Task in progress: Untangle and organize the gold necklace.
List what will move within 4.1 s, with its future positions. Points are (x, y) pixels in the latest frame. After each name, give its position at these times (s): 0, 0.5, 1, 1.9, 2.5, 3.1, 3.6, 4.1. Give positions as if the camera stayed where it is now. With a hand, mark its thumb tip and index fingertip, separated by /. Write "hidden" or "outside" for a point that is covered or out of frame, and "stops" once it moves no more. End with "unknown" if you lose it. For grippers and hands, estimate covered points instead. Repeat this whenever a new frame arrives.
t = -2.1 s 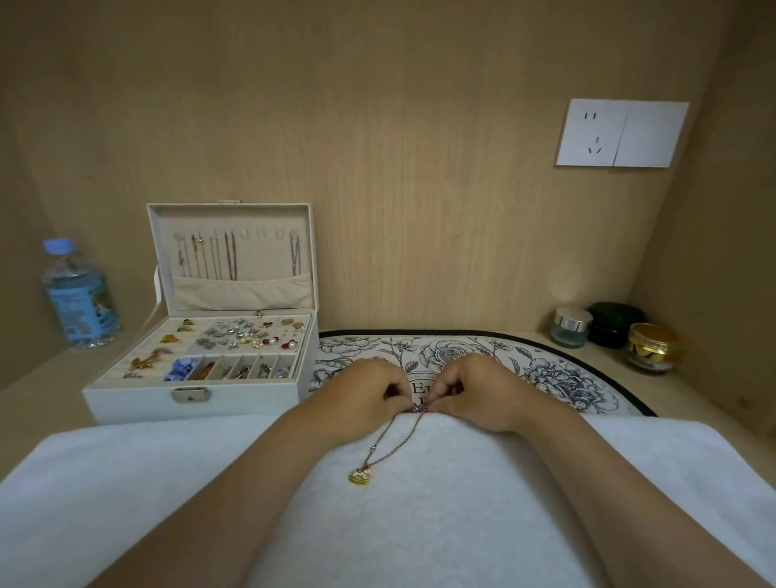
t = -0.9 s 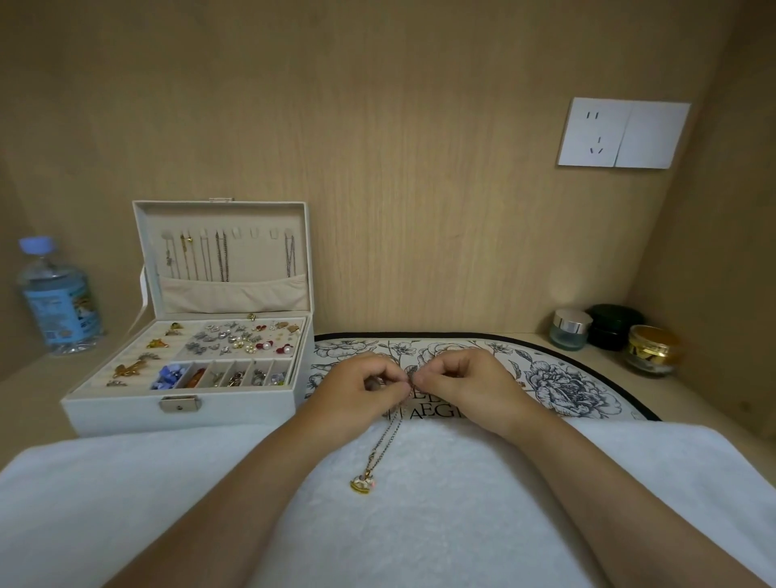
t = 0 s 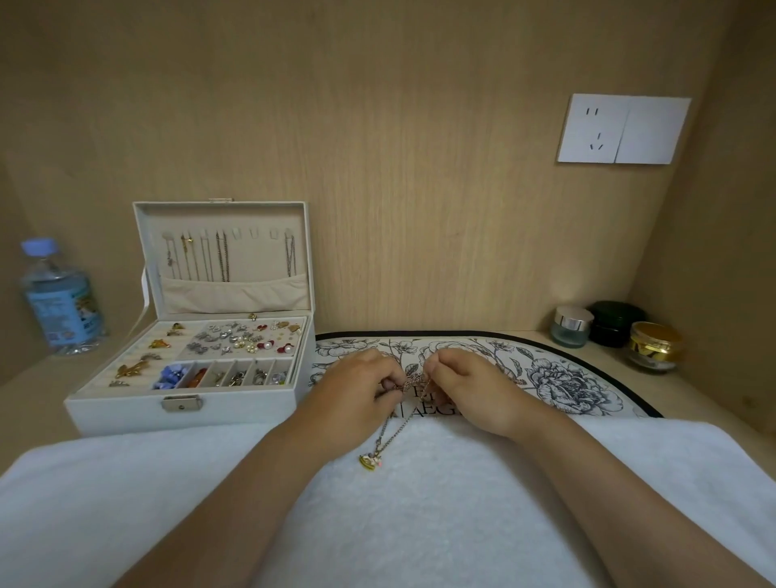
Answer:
left hand: (401, 389)/(408, 385) (409, 374)/(414, 379) (403, 368)/(411, 378) (403, 366)/(408, 378) (400, 364)/(407, 377) (410, 364)/(418, 372) (406, 356)/(424, 375) (413, 345)/(418, 371)
right hand: (426, 362)/(432, 387) (416, 353)/(421, 381) (418, 366)/(420, 366) (418, 363)/(420, 364) (425, 382)/(410, 385) (430, 368)/(422, 385) (420, 363)/(435, 385) (416, 362)/(424, 378)

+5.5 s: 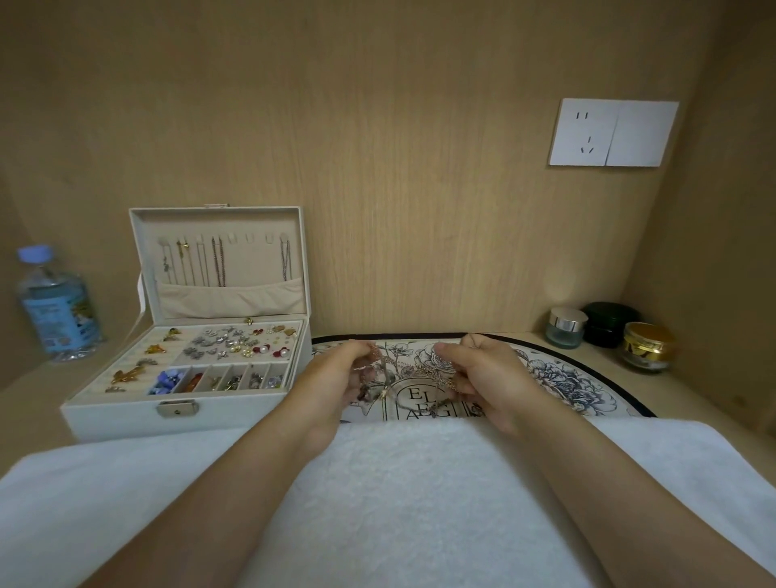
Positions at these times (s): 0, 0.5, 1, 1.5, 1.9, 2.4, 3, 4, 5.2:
tangled gold necklace with pendants: (394, 382) (406, 391) (412, 410) (388, 402) (402, 395) (401, 389) (419, 391) (429, 400) (443, 368)
left hand: (370, 350)/(384, 353) (352, 340)/(348, 353) (384, 367)/(369, 380) (364, 338)/(356, 353) (402, 355)/(393, 357) (373, 356)/(375, 367) (359, 340)/(368, 349) (352, 364)/(358, 359) (369, 314)/(372, 334)
right hand: (432, 349)/(468, 357) (468, 350)/(484, 355) (478, 381)/(466, 369) (397, 389)/(402, 402) (403, 356)/(408, 380) (430, 350)/(433, 366) (491, 346)/(506, 345) (448, 364)/(450, 372) (462, 359)/(465, 370)

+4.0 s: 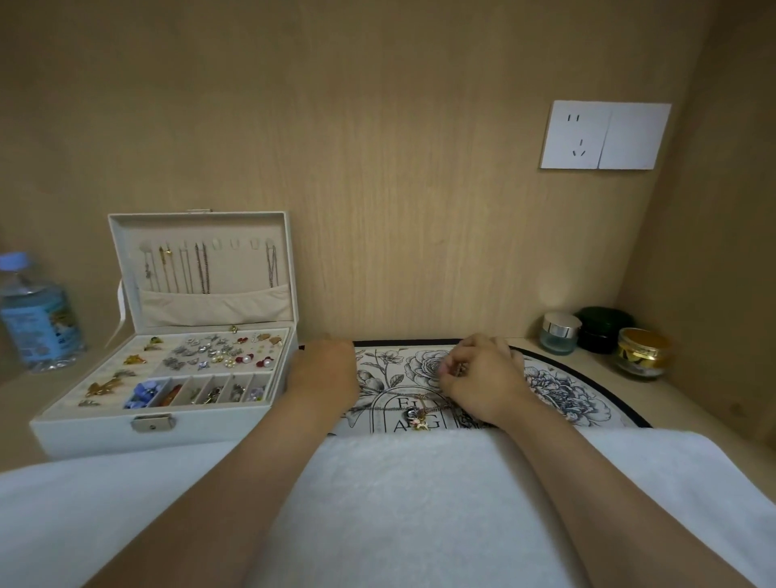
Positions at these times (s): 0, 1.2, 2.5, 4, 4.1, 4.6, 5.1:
tangled gold necklace with pendants: (418, 410) (432, 377) (391, 387) (394, 378) (397, 378) (400, 382) (395, 362)
left hand: (339, 373)/(345, 368) (356, 321)/(359, 343) (389, 329)/(389, 339) (384, 354)/(387, 364) (398, 367)/(402, 356) (399, 377)/(397, 369) (382, 338)/(386, 348)
right hand: (437, 373)/(440, 381) (452, 367)/(456, 378) (416, 375)/(420, 376) (413, 338)/(413, 352) (408, 338)/(411, 354) (433, 361)/(421, 360) (408, 346)/(408, 355)

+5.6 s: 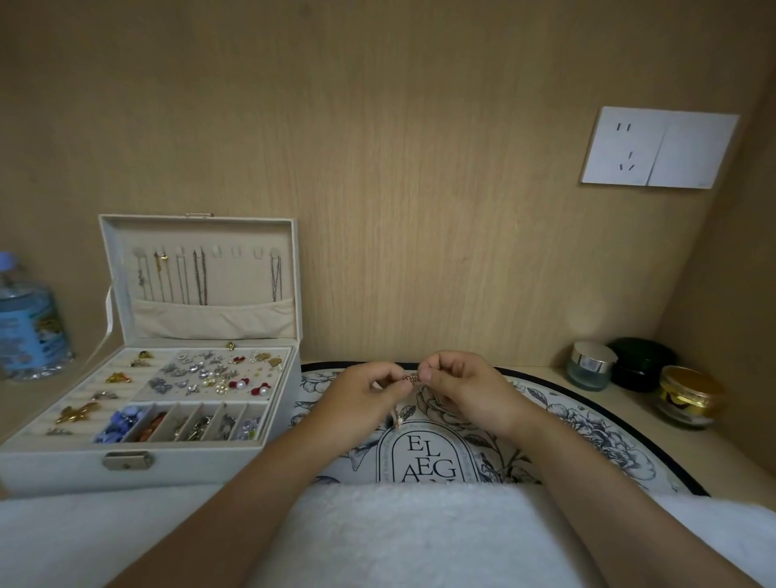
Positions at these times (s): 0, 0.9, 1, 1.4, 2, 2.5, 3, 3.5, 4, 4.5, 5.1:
tangled gold necklace with pendants: (405, 396) (409, 399) (406, 401) (399, 400) (400, 404) (400, 403) (397, 396) (399, 401) (390, 394) (395, 393) (399, 407)
left hand: (412, 381)/(419, 388) (406, 390)/(408, 384) (408, 391)/(408, 384) (411, 390)/(404, 380) (416, 386)/(409, 384) (410, 390)/(403, 388) (395, 380)/(401, 375) (405, 374)/(410, 368) (396, 365)/(410, 370) (402, 356)/(414, 366) (410, 383)/(418, 379)
right hand: (420, 371)/(419, 384) (406, 369)/(406, 382) (406, 368)/(407, 383) (409, 374)/(414, 391) (409, 372)/(413, 395) (411, 365)/(414, 383) (408, 368)/(408, 385) (417, 376)/(422, 393) (410, 379)/(418, 390) (400, 370)/(401, 366) (411, 376)/(412, 398)

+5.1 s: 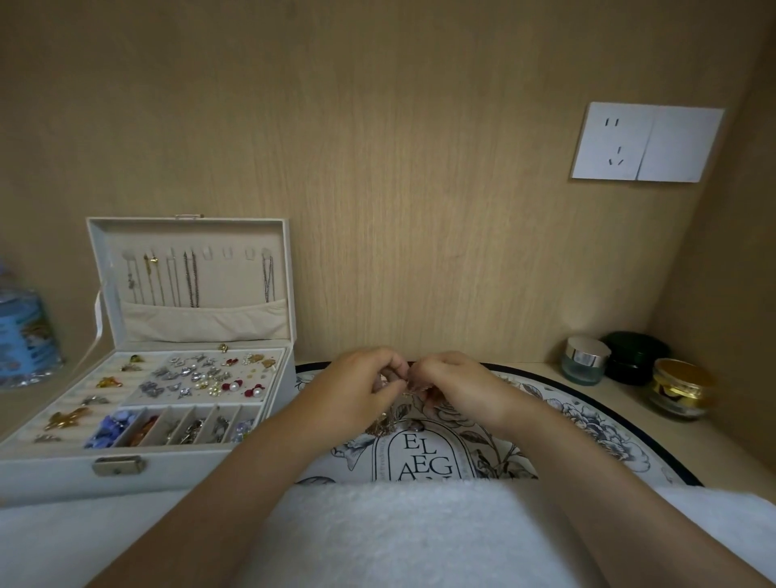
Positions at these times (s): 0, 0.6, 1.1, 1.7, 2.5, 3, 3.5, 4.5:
tangled gold necklace with pendants: (394, 405) (398, 408) (389, 408) (389, 399) (389, 374) (395, 378) (394, 383) (391, 388)
left hand: (404, 380)/(412, 376) (409, 391)/(402, 407) (388, 378)/(394, 386) (398, 372)/(408, 382) (382, 352)/(382, 351) (391, 358)/(392, 349) (390, 361)/(397, 356) (384, 366)/(390, 376)
right hand: (406, 373)/(408, 395) (408, 368)/(434, 373) (402, 386)/(409, 394) (406, 362)/(405, 371) (391, 352)/(390, 372) (398, 357)/(394, 370) (404, 358)/(398, 368) (418, 342)/(414, 353)

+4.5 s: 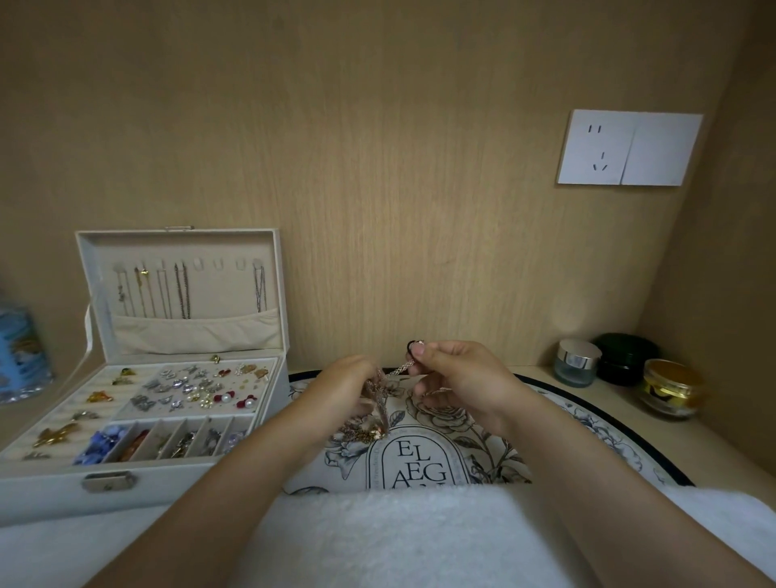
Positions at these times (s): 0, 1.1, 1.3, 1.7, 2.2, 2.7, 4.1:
tangled gold necklace with pendants: (383, 395) (382, 411) (382, 414) (388, 418) (391, 414) (387, 420) (405, 422)
left hand: (376, 373)/(383, 383) (393, 372)/(394, 354) (396, 375)/(391, 375) (391, 376)/(398, 366) (394, 369)/(391, 374) (401, 363)/(395, 353) (401, 417)/(403, 410)
right hand: (410, 348)/(406, 360) (395, 381)/(394, 390) (388, 390)/(389, 390) (398, 389)/(392, 403) (401, 372)/(391, 391) (397, 367)/(387, 373) (421, 420)/(416, 423)

